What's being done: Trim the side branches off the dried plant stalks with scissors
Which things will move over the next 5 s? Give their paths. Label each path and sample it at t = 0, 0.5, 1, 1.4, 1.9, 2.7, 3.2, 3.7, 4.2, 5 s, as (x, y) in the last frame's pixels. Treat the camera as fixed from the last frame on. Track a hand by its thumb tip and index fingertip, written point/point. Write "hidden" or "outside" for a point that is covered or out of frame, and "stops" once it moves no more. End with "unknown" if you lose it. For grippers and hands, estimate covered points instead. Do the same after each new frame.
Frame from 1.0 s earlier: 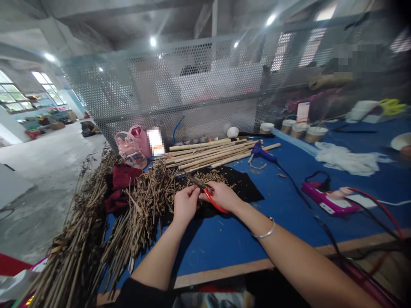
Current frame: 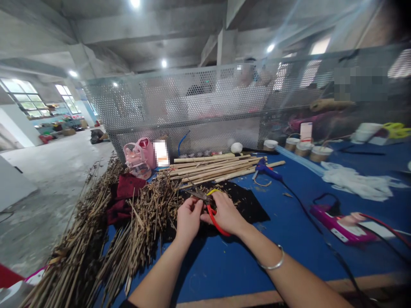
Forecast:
scissors with red and yellow handles: (209, 202) (209, 201) (210, 204) (209, 203) (209, 203) (209, 202) (209, 202) (209, 205) (229, 191) (235, 206)
right hand: (203, 214)/(210, 203) (205, 215)/(211, 201) (204, 215)/(212, 208) (204, 209)/(212, 210) (203, 217)/(210, 205) (203, 217)/(211, 204) (202, 214)/(210, 207) (202, 214)/(211, 210) (221, 194)/(232, 198) (231, 215)/(238, 212)

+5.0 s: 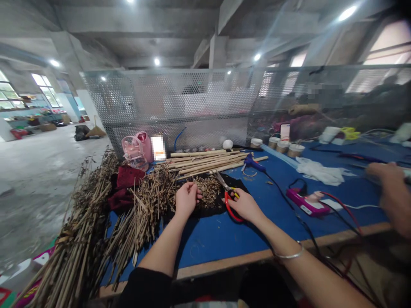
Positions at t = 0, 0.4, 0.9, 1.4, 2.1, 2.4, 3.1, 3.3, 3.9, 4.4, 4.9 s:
scissors with red and yellow handles: (228, 191) (210, 178) (208, 185) (206, 185) (205, 187) stops
right hand: (224, 198)/(230, 197) (205, 184)/(208, 181) (204, 198)/(206, 183) (204, 200)/(206, 183) (201, 197)/(207, 188) (201, 195)/(207, 188) (200, 198)/(206, 187) (201, 197)/(206, 185) (201, 198)/(206, 190) stops

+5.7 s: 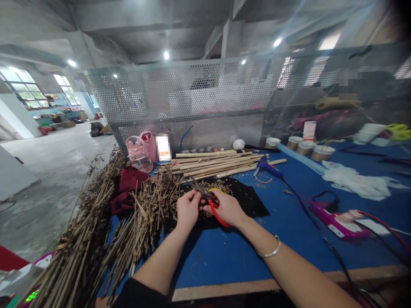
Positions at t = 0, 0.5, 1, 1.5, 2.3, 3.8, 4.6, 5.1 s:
left hand: (202, 193)/(204, 192) (204, 194)/(207, 194) (204, 196)/(207, 195) (205, 196)/(209, 201) (201, 193)/(200, 191) (201, 193)/(200, 195) (204, 193)/(204, 194) (200, 191)/(199, 190)

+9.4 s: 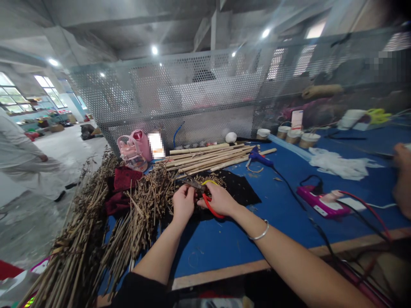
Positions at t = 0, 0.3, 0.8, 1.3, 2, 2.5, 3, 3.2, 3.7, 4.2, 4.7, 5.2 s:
scissors with red and yellow handles: (203, 190) (203, 190) (205, 191) (203, 191) (204, 192) (204, 192) (203, 194) (204, 194) (218, 180) (214, 184) (213, 184) (216, 180)
small dried plant sprig: (191, 187) (191, 186) (190, 184) (191, 187) (190, 185) (189, 187) (187, 185) (186, 185) (169, 179) (177, 190) (178, 185) (182, 178)
left hand: (193, 187)/(196, 190) (192, 187)/(195, 192) (191, 184)/(194, 188) (192, 186)/(195, 190) (191, 185)/(194, 189) (191, 186)/(194, 189) (189, 185)/(191, 191) (188, 185)/(191, 192) (168, 181)/(171, 179) (175, 195)/(180, 193) (175, 187)/(179, 186) (181, 182)/(185, 178)
right hand: (199, 203)/(205, 193) (199, 201)/(207, 194) (199, 199)/(208, 197) (199, 203)/(205, 193) (198, 199)/(208, 197) (200, 203)/(205, 195) (199, 203)/(206, 199) (198, 201)/(207, 200) (211, 182)/(217, 186) (207, 186)/(216, 189) (207, 187)/(215, 190) (209, 183)/(212, 183)

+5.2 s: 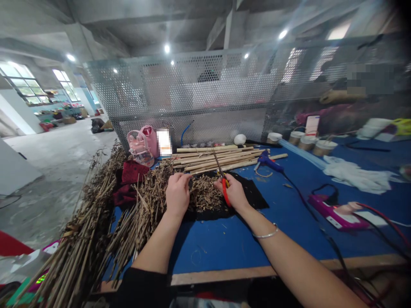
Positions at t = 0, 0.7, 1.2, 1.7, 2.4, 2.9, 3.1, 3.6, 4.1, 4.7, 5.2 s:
scissors with red and yellow handles: (223, 181) (222, 181) (225, 179) (234, 176) (235, 175) (233, 174) (238, 175) (233, 177) (226, 180) (218, 185) (212, 189)
small dried plant sprig: (189, 176) (188, 177) (186, 179) (204, 187) (211, 196) (215, 198) (205, 192) (200, 183) stops
left hand: (188, 179)/(192, 176) (187, 179)/(189, 175) (187, 180)/(188, 180) (203, 190)/(207, 189) (210, 198)/(214, 198) (211, 198)/(215, 201) (204, 193)/(206, 196) (202, 181)/(201, 183) (199, 180)/(200, 182) (196, 180)/(198, 181) (201, 182)/(203, 185)
right hand: (216, 183)/(219, 183) (213, 183)/(216, 184) (217, 181)/(218, 183) (221, 177)/(225, 179) (220, 178)/(225, 179) (220, 180)/(225, 179) (220, 179)/(228, 178) (215, 180)/(223, 181) (212, 183)/(215, 184) (211, 189)/(216, 189) (206, 198)/(211, 192)

